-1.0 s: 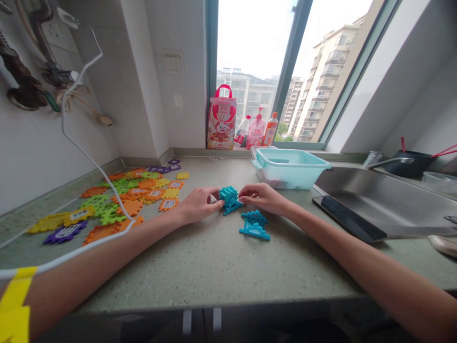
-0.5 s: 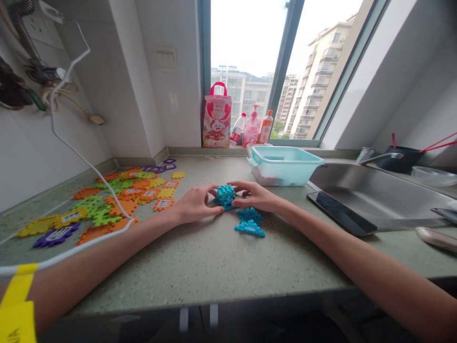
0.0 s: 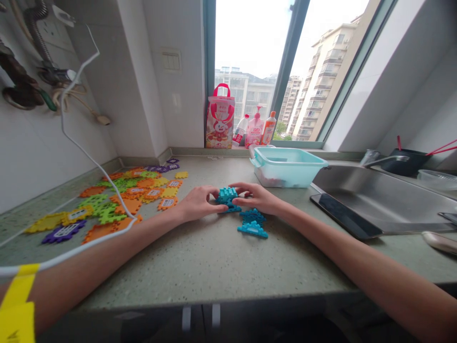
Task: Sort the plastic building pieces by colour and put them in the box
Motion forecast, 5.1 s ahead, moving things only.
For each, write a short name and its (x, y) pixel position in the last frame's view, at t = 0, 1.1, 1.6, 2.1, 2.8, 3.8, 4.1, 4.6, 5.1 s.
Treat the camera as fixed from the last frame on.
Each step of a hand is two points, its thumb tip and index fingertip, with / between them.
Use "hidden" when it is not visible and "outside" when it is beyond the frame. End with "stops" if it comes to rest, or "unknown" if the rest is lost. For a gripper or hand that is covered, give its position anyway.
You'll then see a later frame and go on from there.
stack of teal building pieces: (228, 197) (229, 199) (229, 198) (229, 199) (228, 199) (216, 193) (222, 200) (231, 208) (232, 208)
small bunch of teal building pieces: (252, 223) (252, 223) (252, 223) (252, 223) (252, 223) (245, 213) (248, 194) (264, 156) (278, 160)
left hand: (229, 208)/(219, 203) (229, 212)/(222, 205) (228, 211)/(222, 205) (228, 210)/(221, 205) (228, 210)/(221, 206) (217, 202)/(208, 199) (221, 212)/(212, 207) (229, 222)/(221, 215) (230, 221)/(221, 216)
right hand: (233, 201)/(227, 191) (229, 200)/(222, 191) (232, 208)/(234, 205) (237, 202)/(237, 201) (238, 194)/(231, 186) (252, 224)/(242, 208) (253, 203)/(245, 188) (268, 166)/(271, 149) (285, 152)/(289, 146)

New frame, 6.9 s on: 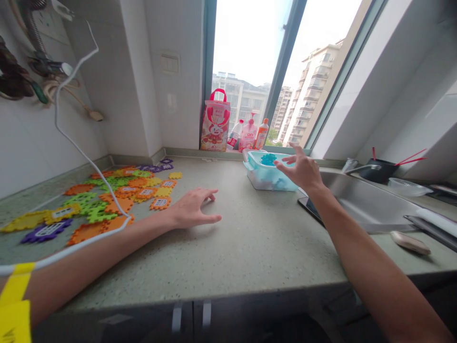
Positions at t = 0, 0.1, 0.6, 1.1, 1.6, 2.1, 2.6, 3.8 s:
yellow square building piece: (24, 222) (24, 222) (24, 222) (24, 222) (24, 222) (24, 222) (24, 222) (64, 207)
left hand: (219, 217)/(219, 193) (219, 218)/(219, 193) (219, 222)/(218, 207) (211, 208)/(213, 192) (176, 209)/(183, 195) (123, 218)/(133, 191) (157, 189)/(151, 172) (92, 211)/(85, 189)
right hand: (275, 162)/(287, 143) (279, 157)/(288, 141) (239, 198)/(231, 189) (239, 198)/(233, 191) (238, 200)/(233, 197) (238, 204)/(232, 201) (238, 205)/(233, 202) (231, 208)/(224, 199)

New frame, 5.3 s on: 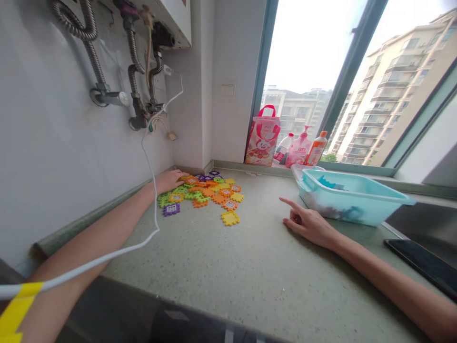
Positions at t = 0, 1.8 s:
right hand: (285, 219)/(279, 200) (295, 241)/(285, 217)

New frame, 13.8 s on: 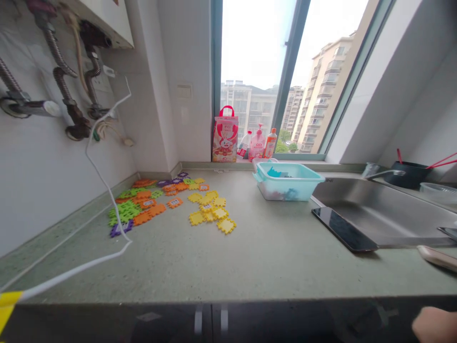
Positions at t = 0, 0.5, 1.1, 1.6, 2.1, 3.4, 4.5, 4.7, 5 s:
yellow square building piece: hidden hidden hidden hidden hidden (221, 206) (233, 205) (224, 208) (225, 202)

